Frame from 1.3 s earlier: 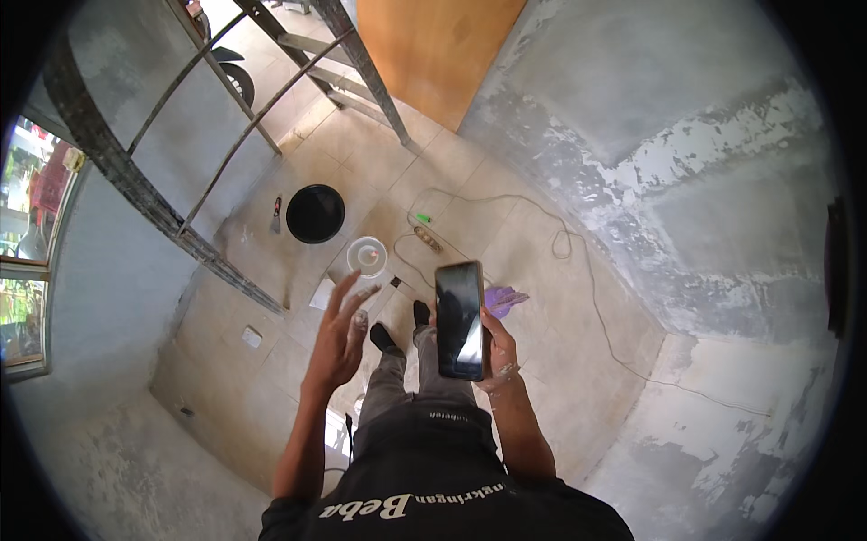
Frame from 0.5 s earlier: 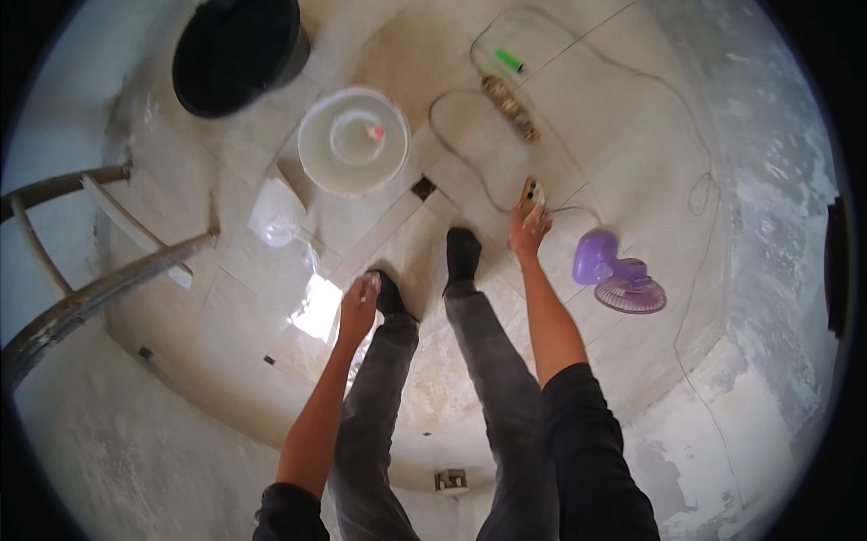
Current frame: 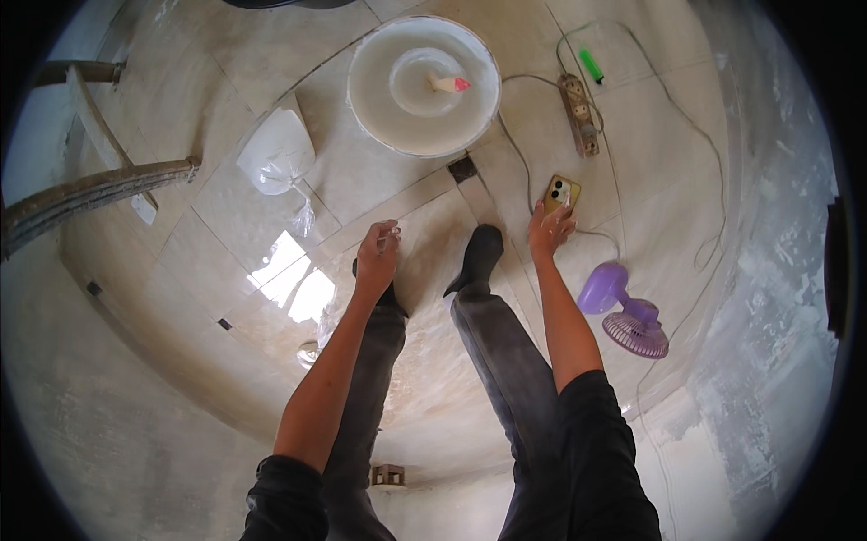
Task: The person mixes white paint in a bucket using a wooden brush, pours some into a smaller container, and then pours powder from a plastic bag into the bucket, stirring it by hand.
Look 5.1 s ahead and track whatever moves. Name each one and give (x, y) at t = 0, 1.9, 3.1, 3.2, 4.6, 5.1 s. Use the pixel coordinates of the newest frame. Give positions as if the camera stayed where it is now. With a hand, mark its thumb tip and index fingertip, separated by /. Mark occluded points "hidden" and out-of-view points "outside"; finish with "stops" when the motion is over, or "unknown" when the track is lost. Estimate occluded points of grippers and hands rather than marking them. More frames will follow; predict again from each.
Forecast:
clear plastic cup: (427, 84) (427, 84) (322, 101) (321, 103) (297, 97) (299, 98)
wooden paintbrush with red tip: (448, 84) (367, 86) (301, 77) (300, 79) (273, 67) (265, 80)
left hand: (392, 233)/(394, 224) (329, 127)/(318, 108) (366, 135)/(320, 69) (365, 134)/(318, 70) (346, 123)/(299, 71) unknown
right hand: (538, 203)/(570, 196) (377, 98)/(378, 69) (327, 74)/(332, 49) (324, 72)/(334, 48) (321, 3)/outside (302, 13)/(308, 16)

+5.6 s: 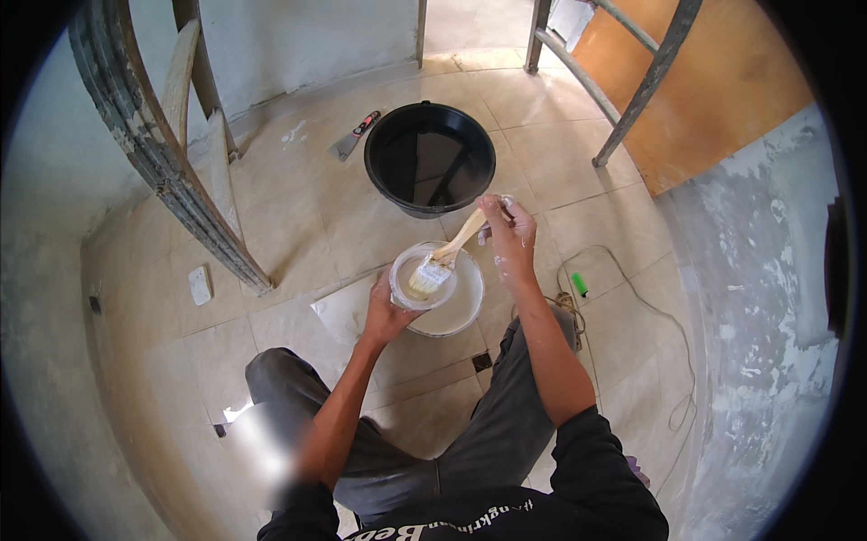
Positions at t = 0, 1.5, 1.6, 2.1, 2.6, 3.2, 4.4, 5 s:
white paint bucket: (444, 295) (444, 295) (444, 295) (444, 295) (444, 295) (442, 292) (438, 276) (434, 280)
clear plastic cup: (423, 277) (445, 162) (442, 164) (453, 179) (459, 181) stops
wooden paintbrush with red tip: (451, 249) (460, 255) (459, 254) (466, 257) (475, 254) (460, 271) (439, 267) (431, 272)
left hand: (433, 305)/(413, 260) (433, 183)/(406, 135) (430, 184)/(410, 138) (426, 197)/(426, 151) (425, 202)/(416, 147) (395, 291)/(394, 263) (393, 285)/(383, 250) (392, 290)/(381, 255)
right hand: (485, 199)/(480, 202) (503, 213)/(496, 226) (499, 214)/(492, 227) (498, 217)/(492, 229) (500, 221)/(492, 235) (454, 260)/(457, 258) (442, 269)/(446, 269) (440, 268)/(445, 272)

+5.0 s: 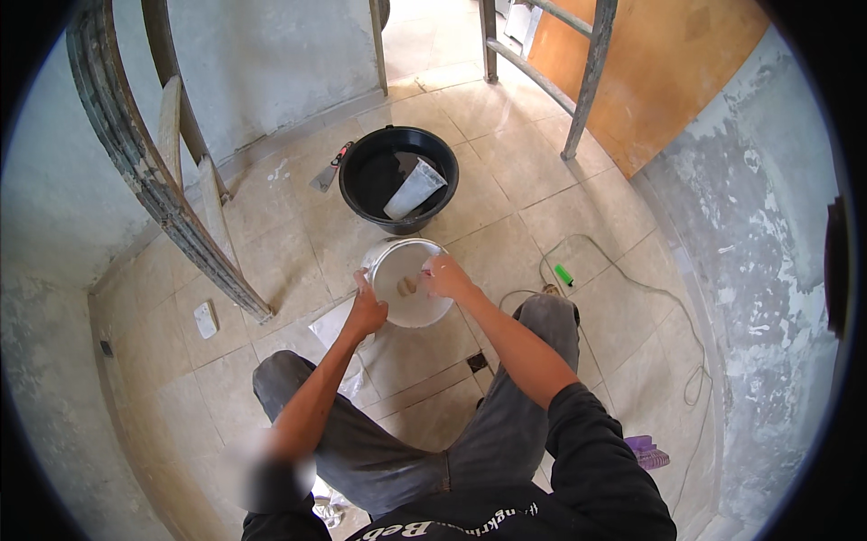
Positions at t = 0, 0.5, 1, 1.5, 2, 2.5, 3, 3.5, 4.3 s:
white paint bucket: (410, 283) (416, 284) (413, 283) (415, 284) (419, 287) (421, 284) (418, 286) (420, 287) (427, 293)
wooden paintbrush with red tip: (416, 281) (423, 291) (424, 293) (426, 291) (422, 295) (424, 294) (429, 267) (414, 279) (418, 292)
left hand: (380, 302)/(367, 271) (387, 305)/(374, 272) (387, 306)/(370, 274) (390, 307)/(374, 266) (392, 308)/(376, 267) (391, 307)/(377, 267) (387, 306)/(377, 266) (390, 308)/(380, 266) (392, 311)/(388, 268)
right hand: (423, 276)/(429, 280) (424, 289)/(431, 286) (423, 292)/(430, 296) (424, 287)/(430, 289) (419, 288)/(428, 294) (424, 290)/(428, 291) (428, 272)/(432, 275) (410, 281)/(417, 285) (420, 293)/(424, 296)

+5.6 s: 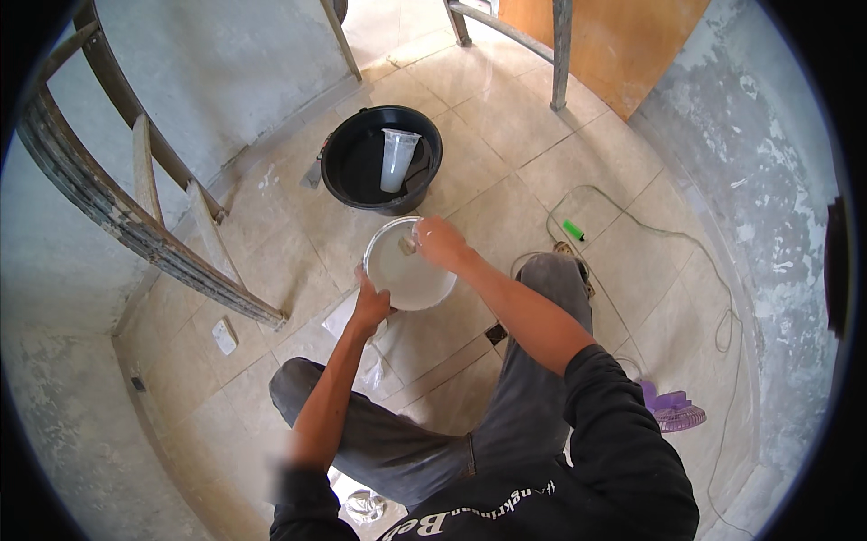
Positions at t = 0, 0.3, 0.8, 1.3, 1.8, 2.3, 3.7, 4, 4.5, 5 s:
white paint bucket: (410, 264) (406, 259) (405, 257) (422, 275) (418, 281) (428, 277) (422, 301) (418, 302) (419, 297) (411, 318)
wooden paintbrush with red tip: (412, 241) (418, 236) (421, 232) (426, 253) (418, 262) (419, 262) (395, 294) (397, 289) (398, 287) (388, 295)
left hand: (387, 294)/(369, 260) (388, 289)/(369, 262) (386, 290)/(370, 263) (401, 303)/(389, 277) (397, 306)/(376, 295) (416, 304)/(414, 308) (404, 341)/(375, 333) (403, 332)/(376, 325) (376, 384)/(362, 376) (375, 517)/(363, 517)
right hand: (414, 241)/(422, 238) (421, 230)/(431, 228) (420, 228)/(430, 229) (426, 246)/(428, 240) (418, 260)/(421, 255) (419, 253)/(424, 249) (396, 287)/(402, 285) (399, 281)/(408, 279) (406, 271)/(403, 264) (328, 465)/(313, 460)

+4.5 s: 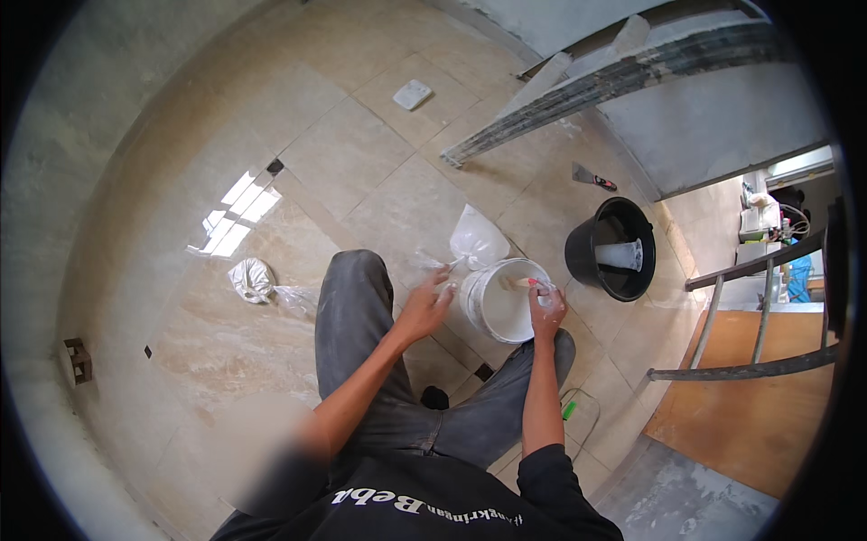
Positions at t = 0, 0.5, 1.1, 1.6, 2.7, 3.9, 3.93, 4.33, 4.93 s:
crumpled plastic bag of white compound: (253, 280) (253, 280) (251, 282) (260, 280) (464, 301) (434, 333) stops
left hand: (451, 289)/(445, 268) (261, 304)/(254, 289) (259, 300)/(259, 286) (244, 286)/(241, 281) (485, 263)/(488, 263) (486, 323)/(483, 313) (486, 324)/(483, 315) (485, 328)/(479, 318) (482, 321)/(477, 315)
right hand: (537, 288)/(542, 284) (353, 256)/(355, 238) (262, 294)/(257, 275) (269, 282)/(262, 263) (445, 292)/(443, 279) (451, 318)/(437, 312) (451, 319)/(435, 314) (443, 319)/(425, 315) (450, 315)/(430, 312)

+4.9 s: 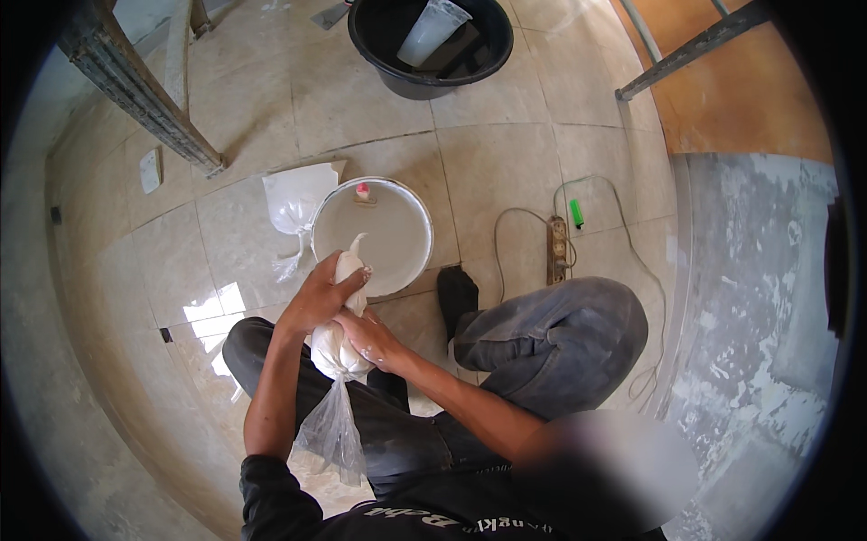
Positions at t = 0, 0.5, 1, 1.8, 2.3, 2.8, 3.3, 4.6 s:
left hand: (365, 274)/(363, 265) (367, 274)/(364, 269) (364, 275)/(363, 280) stops

